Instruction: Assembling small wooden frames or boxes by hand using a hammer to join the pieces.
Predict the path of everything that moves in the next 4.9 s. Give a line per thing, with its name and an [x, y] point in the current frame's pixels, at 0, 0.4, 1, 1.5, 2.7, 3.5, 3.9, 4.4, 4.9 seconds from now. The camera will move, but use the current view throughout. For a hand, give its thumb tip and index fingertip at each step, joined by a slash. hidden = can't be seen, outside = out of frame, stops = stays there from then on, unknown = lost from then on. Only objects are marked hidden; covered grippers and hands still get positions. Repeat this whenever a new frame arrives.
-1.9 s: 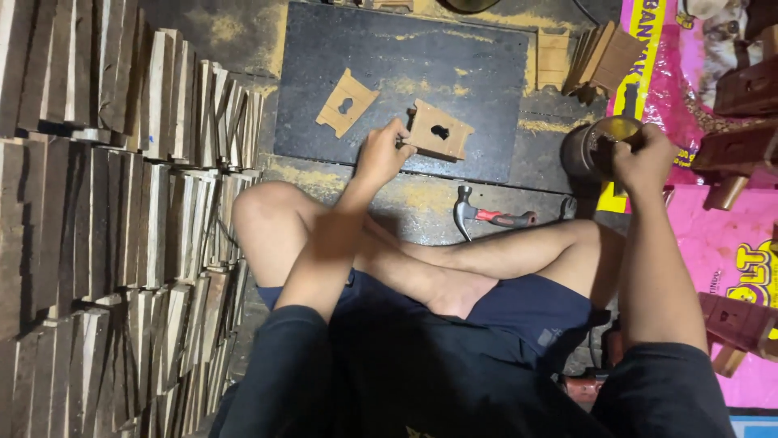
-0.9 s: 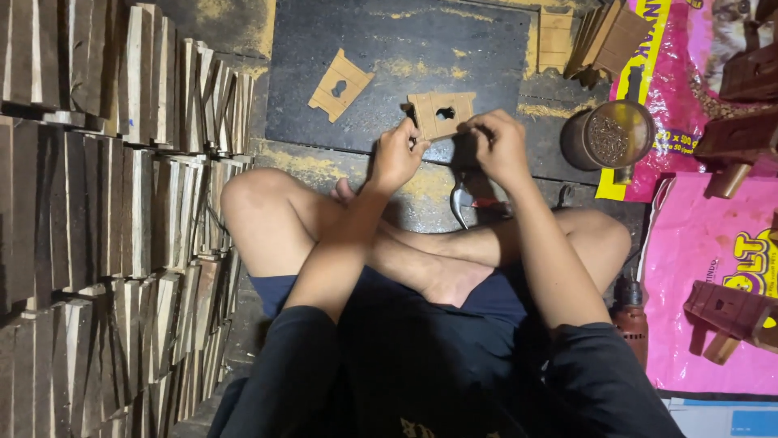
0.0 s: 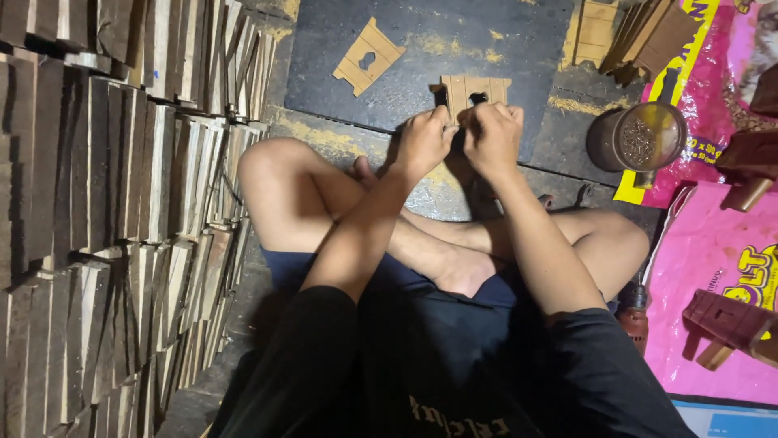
claw hammer with red and black handle: [489, 195] [489, 195] [492, 190] [528, 148] [513, 153] [508, 147] [518, 175] [526, 179] [526, 186]
partly assembled wooden box: [475, 96] [478, 98] [477, 101] [473, 100] [473, 97] [463, 91] [441, 101] [442, 88] [447, 92]
flat wooden panel with keyhole cutout: [368, 56] [368, 56] [368, 56] [368, 56] [368, 56] [368, 56] [368, 56] [359, 53] [476, 82]
left hand: [453, 132]/[443, 129] [453, 132]/[445, 128] [454, 132]/[446, 126] [452, 134]/[444, 128] [450, 132]/[441, 127] [436, 119]/[431, 115] [416, 49]/[410, 56] [359, 57]/[332, 36] [451, 93]/[438, 87]
right hand: [468, 123]/[469, 125] [468, 138]/[466, 125] [498, 199]/[499, 187] [516, 176]/[545, 138] [501, 172]/[517, 155] [502, 176]/[512, 156] [524, 220]/[520, 194] [536, 193]/[543, 177] [460, 132]/[477, 90]

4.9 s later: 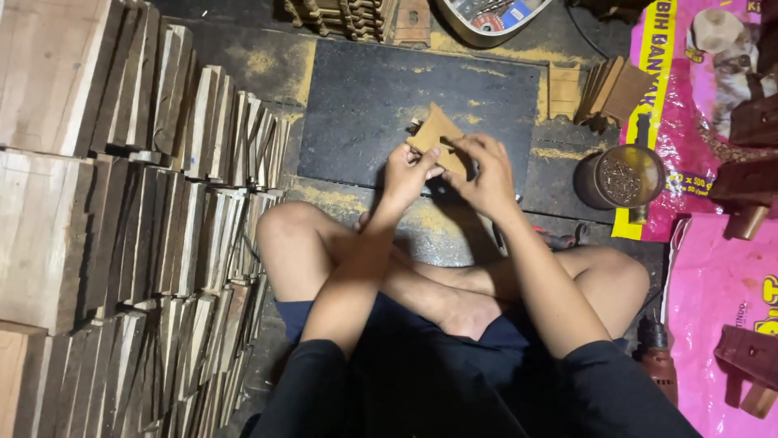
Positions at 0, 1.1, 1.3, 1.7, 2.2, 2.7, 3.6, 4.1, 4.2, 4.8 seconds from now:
claw hammer with red and black handle: [525, 231] [525, 231] [525, 231] [525, 231] [525, 231] [525, 231] [525, 231] [525, 231] [525, 231] [509, 222]
partly assembled wooden box: [435, 148] [451, 173] [451, 174] [451, 174] [449, 171] [449, 167] [454, 166] [454, 164] [456, 163] [449, 171]
flat wooden panel with keyhole cutout: [440, 137] [494, 156] [496, 159] [492, 159] [484, 155] [466, 152] [458, 150] [461, 149] [465, 148] [477, 159]
left hand: [435, 149]/[426, 145] [437, 186]/[454, 140] [451, 192]/[473, 144] [449, 185]/[464, 143] [447, 181]/[465, 140] [455, 182]/[464, 149] stops
right hand: [447, 180]/[454, 144] [603, 191]/[611, 179] [599, 183]/[607, 174] [604, 188]/[610, 177] [623, 164]/[620, 160] [486, 161]/[482, 159] [474, 173]/[474, 167] [469, 177]/[466, 170] [468, 180]/[464, 171] [521, 242]/[523, 228]

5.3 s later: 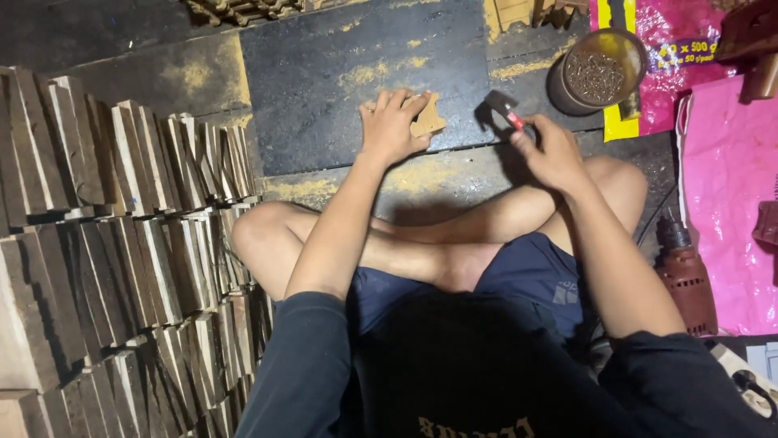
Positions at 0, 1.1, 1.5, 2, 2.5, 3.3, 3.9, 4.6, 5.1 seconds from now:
claw hammer with red and black handle: [514, 120] [465, 134] [455, 137] [475, 135] [465, 124] [468, 137] [481, 154] [472, 165] [472, 165]
partly assembled wooden box: [421, 120] [419, 124] [421, 123] [425, 123] [427, 124] [428, 119] [428, 119] [393, 119] [408, 118]
flat wooden panel with keyhole cutout: [424, 113] [422, 117] [423, 116] [426, 117] [428, 117] [430, 112] [431, 112] [392, 113] [407, 110]
left hand: [426, 138]/[428, 97] [426, 140]/[427, 98] [426, 140]/[428, 97] [427, 142]/[429, 98] [433, 139]/[431, 105] [434, 138]/[435, 99] [438, 138]/[431, 86] [421, 133]/[369, 94] [410, 142]/[360, 99]
right hand: [517, 138]/[521, 127] [468, 162]/[469, 127] [459, 163]/[459, 135] [469, 161]/[477, 138] [464, 153]/[467, 127] [467, 166]/[467, 140] [480, 178]/[483, 150] [551, 93]/[559, 77] [613, 70]/[607, 51]

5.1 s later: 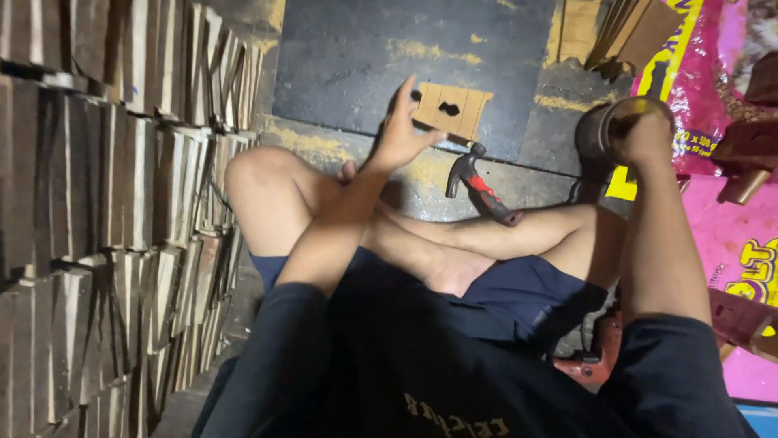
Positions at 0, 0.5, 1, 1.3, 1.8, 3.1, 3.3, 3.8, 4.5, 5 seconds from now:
left hand: [440, 139]/[409, 78] [449, 137]/[434, 87] [440, 140]/[440, 90] [436, 137]/[439, 90] [432, 132]/[424, 109] [431, 130]/[418, 115] [433, 133]/[418, 119] [433, 131]/[420, 113] stops
right hand: [620, 144]/[620, 127] [637, 129]/[636, 125] [634, 120]/[627, 103] [544, 116]/[545, 107] [438, 121]/[435, 117] [443, 126]/[433, 121] [454, 134]/[448, 134] [633, 126]/[640, 109] [638, 121]/[639, 110] [655, 113]/[646, 94]

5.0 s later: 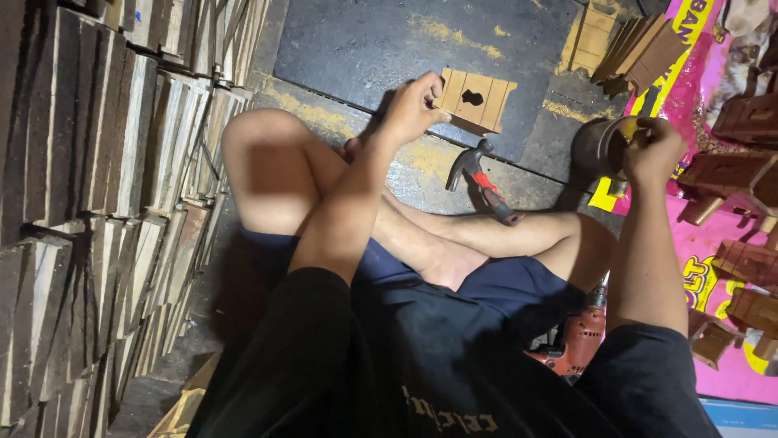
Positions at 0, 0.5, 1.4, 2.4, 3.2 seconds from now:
claw hammer with red and black handle: [481, 181] [481, 181] [481, 181] [488, 174] [480, 109]
partly assembled wooden box: [472, 103] [474, 103] [465, 84] [473, 99] [469, 86]
flat wooden panel with keyhole cutout: [474, 99] [475, 98] [465, 77] [474, 94] [469, 77]
left hand: [445, 115]/[436, 99] [449, 120]/[436, 98] [421, 110]/[437, 75] [448, 118]/[432, 98] [440, 110]/[433, 93]
right hand: [646, 142]/[641, 122] [593, 116]/[604, 95] [438, 104]/[439, 89] [502, 206]/[507, 182] [485, 138]/[485, 102]

